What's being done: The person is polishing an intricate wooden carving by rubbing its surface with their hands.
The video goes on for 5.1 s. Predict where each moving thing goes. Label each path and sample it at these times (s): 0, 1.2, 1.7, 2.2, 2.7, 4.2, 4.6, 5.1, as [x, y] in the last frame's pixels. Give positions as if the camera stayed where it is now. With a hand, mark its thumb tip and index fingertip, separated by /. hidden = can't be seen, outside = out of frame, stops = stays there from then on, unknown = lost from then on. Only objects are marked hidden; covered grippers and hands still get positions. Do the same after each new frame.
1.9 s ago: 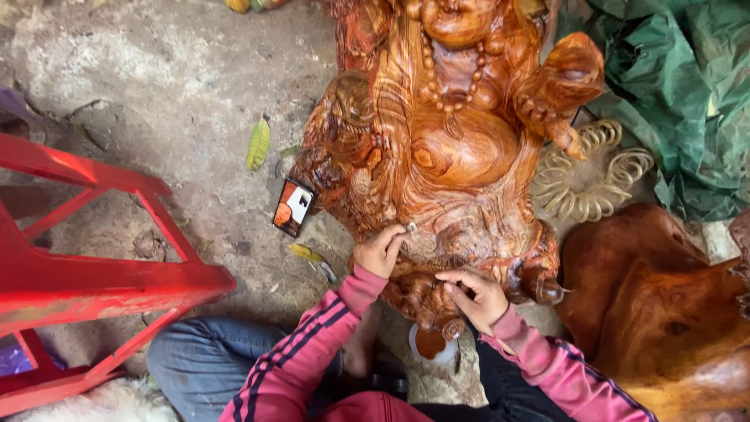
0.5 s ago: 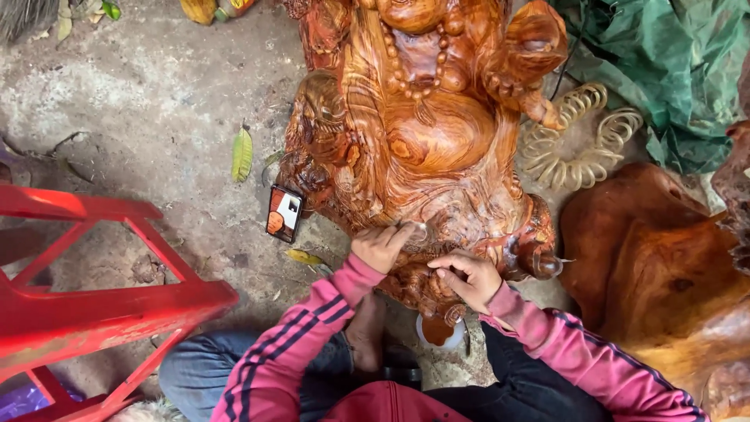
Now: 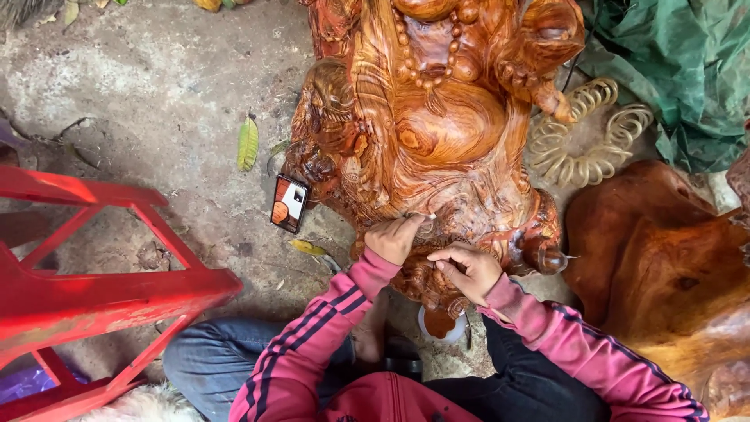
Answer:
small piece of sandpaper: [431, 216] [412, 236] [389, 255] [430, 241] [483, 223] hidden hidden hidden
left hand: [416, 219]/[419, 217] [406, 241]/[406, 237] [387, 267]/[388, 260] [399, 302]/[413, 270] [362, 306]/[366, 287] [314, 298]/[266, 271] stops
right hand: [441, 262]/[429, 258] [440, 266]/[429, 263] [437, 268]/[426, 264] [399, 323]/[391, 304] [488, 235]/[487, 220] [395, 210]/[399, 209] [395, 200]/[398, 201] [390, 199]/[393, 201]

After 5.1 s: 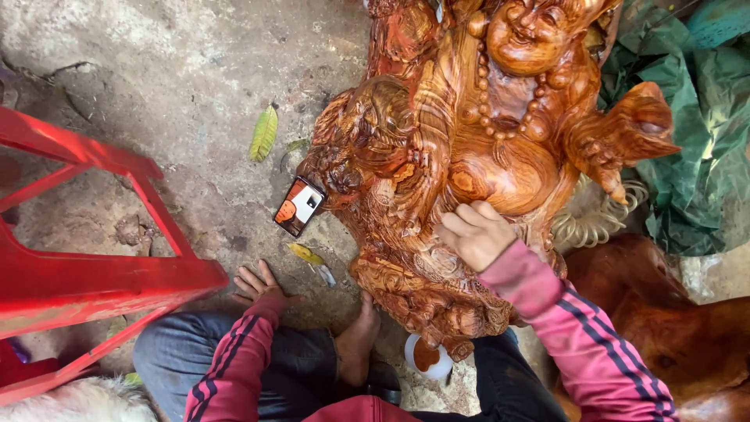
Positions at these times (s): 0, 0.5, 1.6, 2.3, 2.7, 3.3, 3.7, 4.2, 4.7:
right hand: [447, 229]/[447, 231] [444, 230]/[443, 229] [485, 225]/[481, 221] [469, 223]/[466, 218] [479, 227]/[473, 222] [478, 223]/[471, 218] [521, 239]/[508, 230] [485, 241]/[478, 231] [484, 239]/[477, 238]

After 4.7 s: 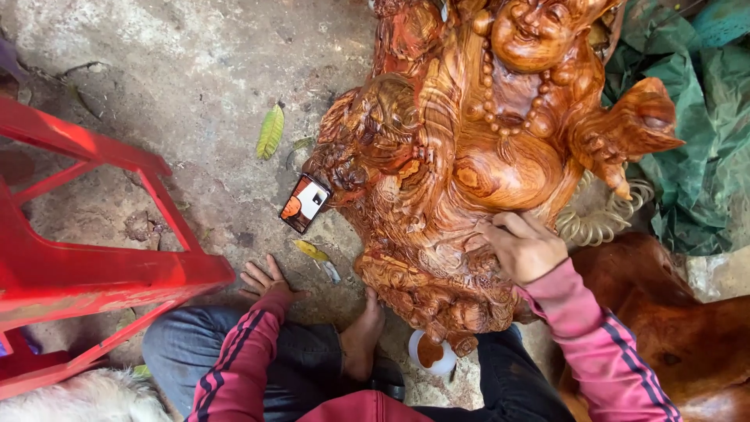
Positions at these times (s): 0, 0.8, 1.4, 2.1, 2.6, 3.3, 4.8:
right hand: [484, 233]/[477, 232] [482, 234]/[479, 235] [454, 227]/[452, 229] [497, 226]/[495, 226] [494, 223]/[487, 222] [458, 213]/[453, 217] [496, 224]/[486, 222]

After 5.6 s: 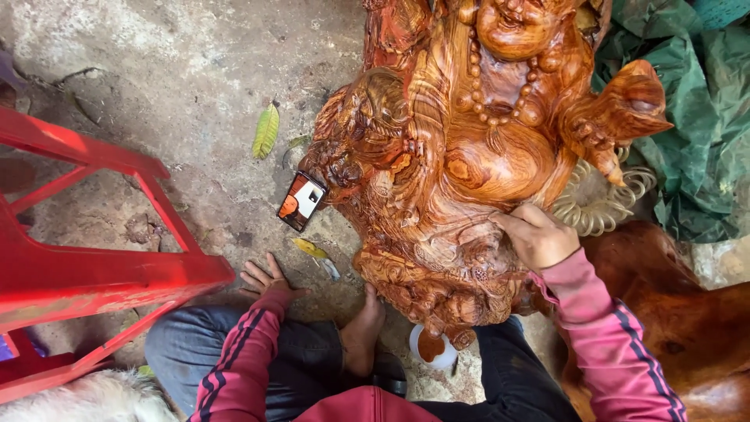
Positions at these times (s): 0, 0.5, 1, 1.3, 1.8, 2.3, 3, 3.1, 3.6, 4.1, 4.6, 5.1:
small piece of sandpaper: hidden hidden hidden hidden hidden hidden hidden hidden hidden hidden [507, 252] [441, 297]
left hand: [309, 290]/[265, 252] [309, 290]/[265, 251] [308, 289]/[265, 250] [308, 289]/[265, 250] [307, 288]/[264, 250] [309, 290]/[265, 252] [309, 290]/[264, 251] [309, 289]/[265, 251] [308, 289]/[264, 250] [308, 287]/[263, 250] [316, 342]/[288, 322] [447, 313]/[448, 296]
right hand: [501, 221]/[492, 216] [492, 221]/[481, 222] [487, 241]/[476, 223] [486, 226]/[476, 224] [493, 215]/[483, 212] [504, 224]/[487, 223] [504, 231]/[489, 223] [512, 230]/[499, 223] [495, 225]/[483, 224] [501, 223]/[492, 221] [516, 260]/[514, 248] [456, 297]/[459, 293]

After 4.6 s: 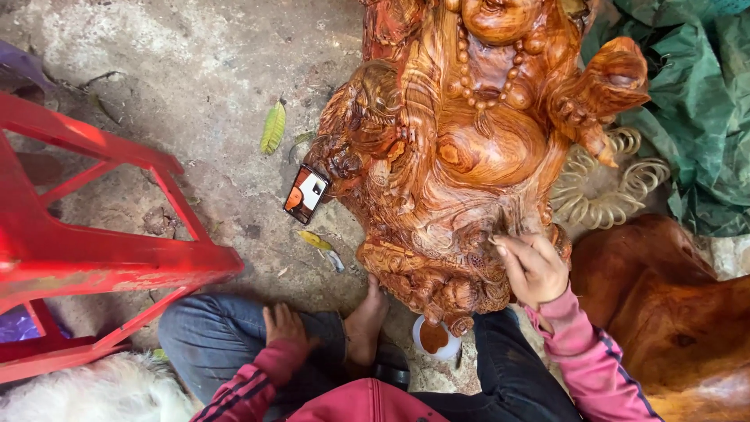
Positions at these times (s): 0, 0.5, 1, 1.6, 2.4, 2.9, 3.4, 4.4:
small piece of sandpaper: [492, 239] [428, 283] [409, 224] [432, 220] hidden hidden hidden hidden
left hand: [316, 335]/[291, 315] [433, 299]/[435, 283] [409, 221]/[416, 216] [430, 222]/[431, 220] [427, 217]/[432, 214] [438, 219]/[443, 217] [426, 219]/[430, 216] [424, 218]/[428, 214]
right hand: [501, 247]/[499, 235] [443, 283]/[446, 280] [458, 280]/[455, 262] [471, 297]/[469, 282] [470, 297]/[466, 284] [464, 291]/[458, 285] stops

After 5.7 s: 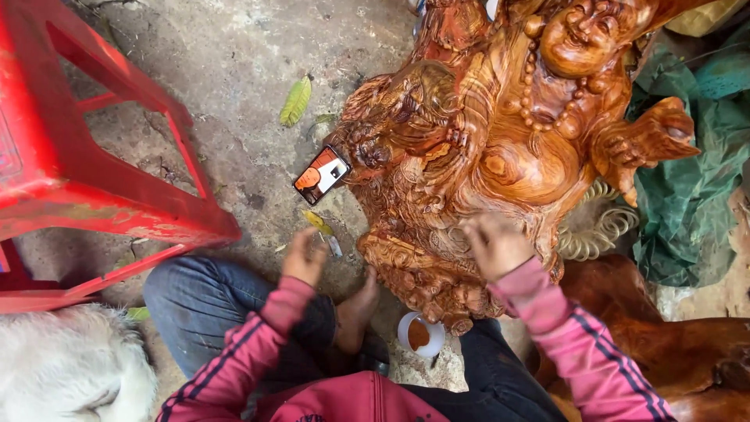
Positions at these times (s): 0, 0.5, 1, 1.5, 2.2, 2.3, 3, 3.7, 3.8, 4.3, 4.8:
left hand: [329, 248]/[321, 233] [303, 261]/[262, 223] [307, 269]/[264, 224] [308, 271]/[264, 225] [311, 270]/[266, 226] [311, 272]/[267, 226] [311, 271]/[267, 227] [312, 275]/[268, 228] [312, 274]/[268, 228] [308, 271]/[268, 227] [309, 268]/[268, 227]
right hand: [464, 224]/[464, 225] [501, 199]/[494, 199] [467, 202]/[470, 211] [463, 204]/[470, 212] [459, 201]/[465, 209] [471, 196]/[477, 199] [472, 220]/[482, 215] [479, 216]/[480, 201] [475, 209]/[485, 193] [482, 211]/[476, 197] [479, 204]/[480, 192]

